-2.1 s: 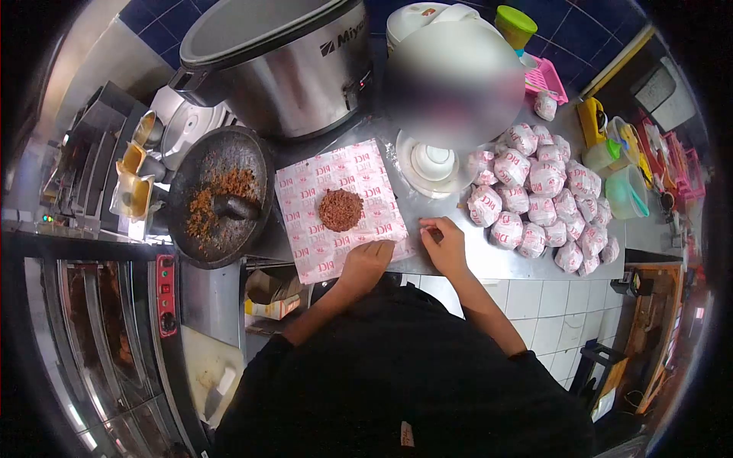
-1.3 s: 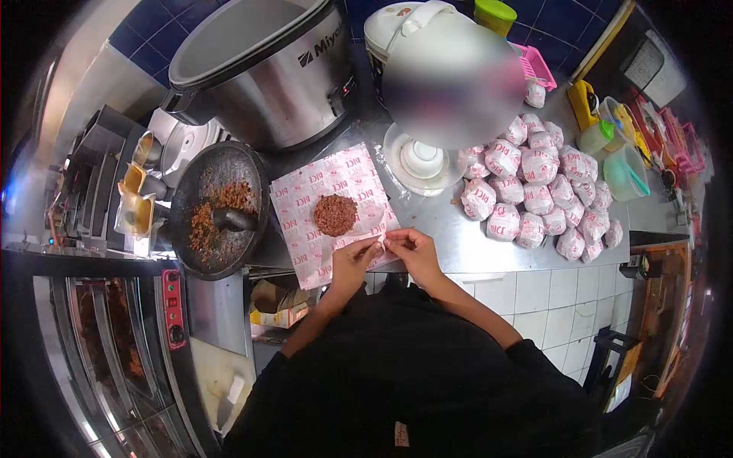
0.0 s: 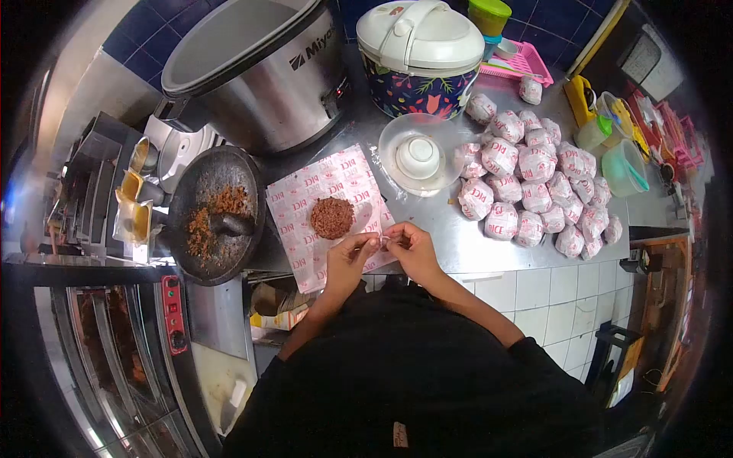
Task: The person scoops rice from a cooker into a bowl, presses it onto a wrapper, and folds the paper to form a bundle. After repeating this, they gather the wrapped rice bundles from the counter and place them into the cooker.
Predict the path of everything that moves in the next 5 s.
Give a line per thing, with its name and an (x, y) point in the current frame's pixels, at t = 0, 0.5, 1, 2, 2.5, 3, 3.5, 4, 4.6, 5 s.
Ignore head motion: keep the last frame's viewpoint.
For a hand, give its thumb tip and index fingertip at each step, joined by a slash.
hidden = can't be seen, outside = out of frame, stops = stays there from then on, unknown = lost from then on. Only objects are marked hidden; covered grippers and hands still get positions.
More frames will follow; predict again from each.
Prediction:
red rice portion in pink printed paper wrapper: (332, 218) (332, 218) (332, 218) (332, 234) (332, 242) (332, 231) (328, 229) (324, 226) stops
left hand: (372, 239)/(375, 234) (376, 243)/(377, 234) (369, 241)/(363, 227) (314, 276)/(317, 263) (307, 253)/(302, 247) (318, 255)/(311, 249) (330, 249)/(328, 237) (335, 253)/(327, 233) stops
right hand: (386, 240)/(385, 232) (385, 240)/(384, 232) (390, 234)/(392, 219) (381, 242)/(376, 236) (370, 224)/(370, 222) (364, 230)/(368, 230) (363, 229)/(380, 236) (346, 205)/(360, 178) (319, 183)/(308, 171) (322, 204)/(320, 203)

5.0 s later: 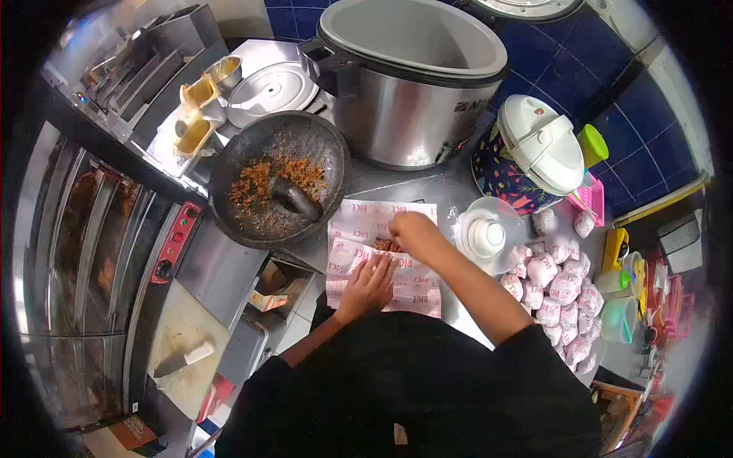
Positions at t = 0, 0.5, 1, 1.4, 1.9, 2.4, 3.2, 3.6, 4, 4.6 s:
red rice portion in pink printed paper wrapper: (383, 252) (390, 252) (397, 254) (396, 259) (396, 261) (391, 259) (388, 261) (390, 258) stops
left hand: (388, 281)/(393, 257) (384, 279)/(385, 269) (391, 276)/(403, 248) (391, 277)/(405, 255) (388, 276)/(400, 260) (385, 276)/(394, 259) (353, 274)/(365, 256) (356, 261)/(364, 251) (369, 236)/(369, 228) (366, 252)/(368, 241)
right hand: (399, 234)/(397, 231) (400, 279)/(401, 274) (426, 264)/(419, 248) (430, 274)/(429, 268) (416, 287)/(416, 268) (379, 264)/(394, 235) (414, 287)/(416, 279) (417, 272)/(417, 265) (416, 250)/(416, 248) (408, 269)/(410, 267)

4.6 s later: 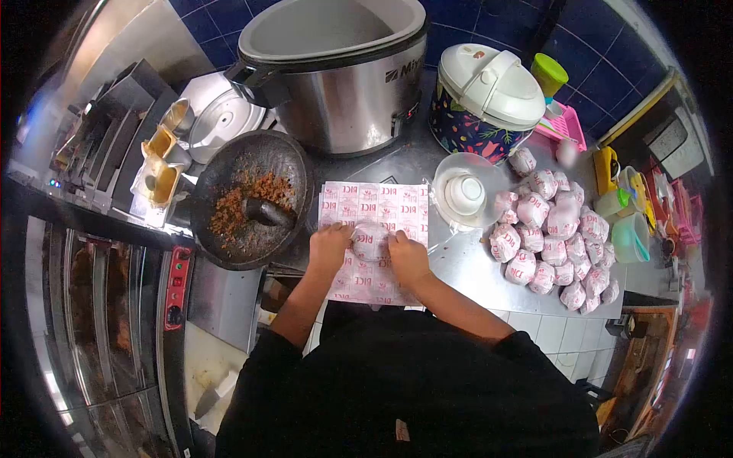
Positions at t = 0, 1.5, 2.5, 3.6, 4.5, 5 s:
red rice portion in pink printed paper wrapper: (369, 240) (324, 206) (525, 264) (613, 291) (622, 288) (620, 291)
left hand: (350, 243)/(348, 232) (292, 179)/(303, 181) (535, 240)/(533, 246) (493, 298)/(480, 289) (512, 331)/(510, 312) (522, 329)/(525, 312)
right hand: (394, 248)/(396, 245) (339, 224)/(330, 190) (541, 263)/(549, 262) (623, 279)/(624, 288) (624, 276)/(630, 280) (568, 300)/(581, 293)

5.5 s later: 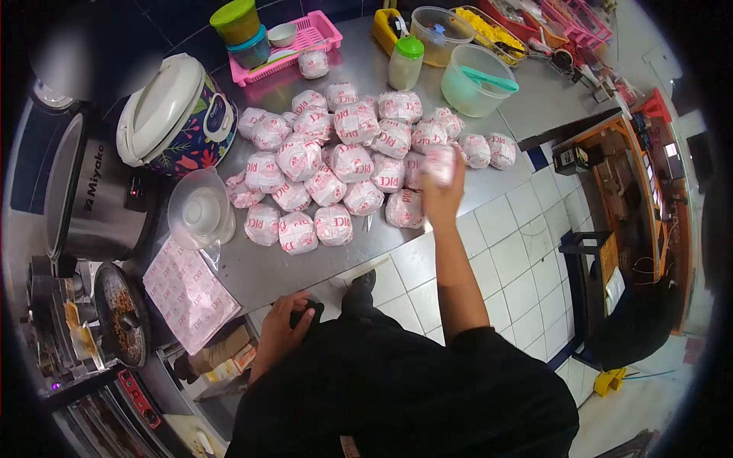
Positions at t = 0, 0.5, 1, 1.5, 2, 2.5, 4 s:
red rice portion in pink printed paper wrapper: (439, 166) (454, 183) (314, 277) (221, 305) (173, 312) (195, 298) (197, 293)
left hand: (311, 311)/(305, 293) (312, 309)/(307, 291) (307, 302)/(282, 273) (188, 306)/(199, 292) (143, 322)/(146, 321) (167, 309)/(162, 303) (172, 315)/(162, 307)
right hand: (428, 169)/(452, 147) (476, 179)/(454, 172) (313, 262)/(299, 253) (191, 306)/(194, 297) (140, 296)/(141, 298) (174, 283)/(182, 281) (179, 294)/(168, 287)

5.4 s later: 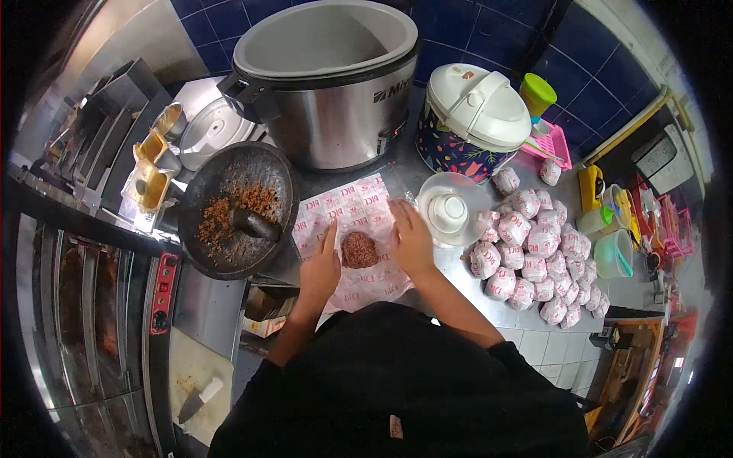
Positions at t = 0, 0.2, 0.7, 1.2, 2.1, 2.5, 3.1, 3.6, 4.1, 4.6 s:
small white bowl: (448, 212) (447, 208) (423, 200) (235, 259) (189, 158) (194, 152) (192, 143) (188, 145) (188, 157) (189, 149)
white plastic rice paddle: hidden hidden hidden hidden (328, 75) (346, 93) hidden hidden hidden (338, 52)
left hand: (337, 250)/(331, 219) (340, 251)/(336, 225) (352, 268)/(338, 240) (233, 274)/(218, 243) (157, 149)/(191, 117) (166, 139)/(199, 117) (166, 135)/(203, 107) (161, 133)/(201, 109) (162, 141)/(195, 125) (158, 143)/(196, 111)
right hand: (396, 227)/(395, 197) (435, 216)/(455, 188) (444, 198)/(432, 190) (352, 156)/(348, 153) (328, 61)/(320, 65) (341, 82)/(341, 84) (318, 70)/(315, 67) (333, 55)/(325, 54) (346, 61)/(347, 59) (361, 61)/(360, 61)

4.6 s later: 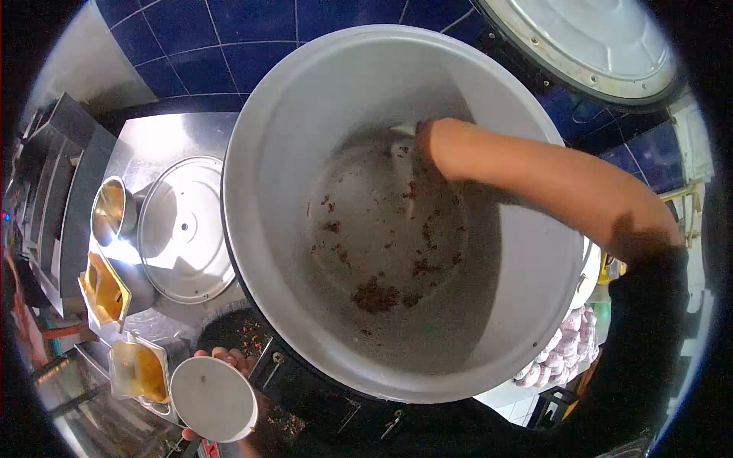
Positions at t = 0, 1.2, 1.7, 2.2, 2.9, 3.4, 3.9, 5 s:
small white bowl: (213, 398) hidden hidden (208, 403) (119, 322) (109, 300) (107, 360) outside
white plastic rice paddle: (403, 131) (469, 228) (425, 284) (359, 228) (402, 116) hidden (340, 191) hidden
scoop of loose red rice: (376, 298) (376, 298) (368, 291) (310, 216) (267, 105) (169, 253) (139, 331) (255, 441)
right hand: (450, 169)/(444, 162) (479, 220)/(474, 213) (433, 288)/(441, 285) (359, 232)/(360, 240) (419, 124)/(411, 157) (648, 82)/(605, 24) (380, 197)/(380, 192) unknown

